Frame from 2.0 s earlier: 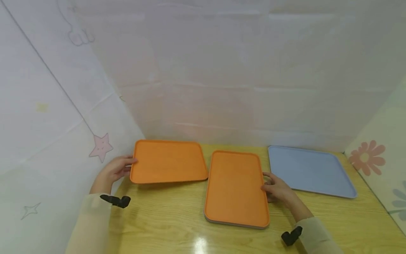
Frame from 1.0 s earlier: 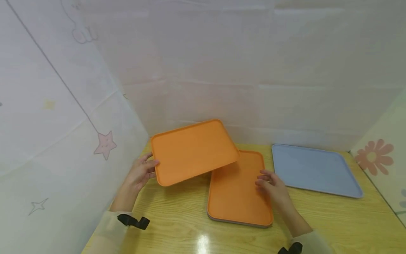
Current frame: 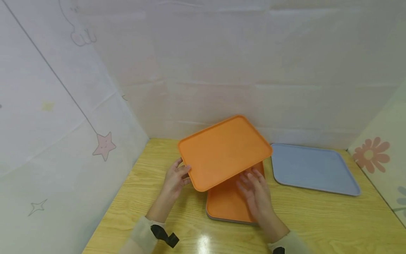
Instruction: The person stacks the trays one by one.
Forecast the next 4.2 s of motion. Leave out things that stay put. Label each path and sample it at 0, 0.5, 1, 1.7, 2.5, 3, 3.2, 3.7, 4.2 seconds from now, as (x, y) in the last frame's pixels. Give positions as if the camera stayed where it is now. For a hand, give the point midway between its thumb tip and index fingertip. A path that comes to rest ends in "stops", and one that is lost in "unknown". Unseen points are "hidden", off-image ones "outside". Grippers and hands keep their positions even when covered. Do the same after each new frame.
orange tray: (224, 152) (230, 152) (234, 154) (235, 169) (234, 180) (234, 180) (234, 180) (237, 180) (238, 180)
left hand: (184, 161) (190, 162) (197, 168) (189, 164) (201, 162) (202, 165) (202, 165) (204, 165) (207, 166)
right hand: (245, 171) (246, 169) (252, 169) (260, 172) (259, 172) (260, 171) stops

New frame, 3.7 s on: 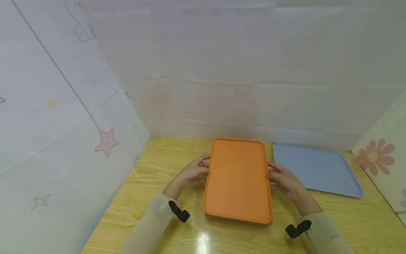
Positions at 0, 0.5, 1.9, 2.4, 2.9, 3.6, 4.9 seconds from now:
right hand: (261, 167) (262, 168) (261, 174) (270, 172) (296, 169) (325, 171) unknown

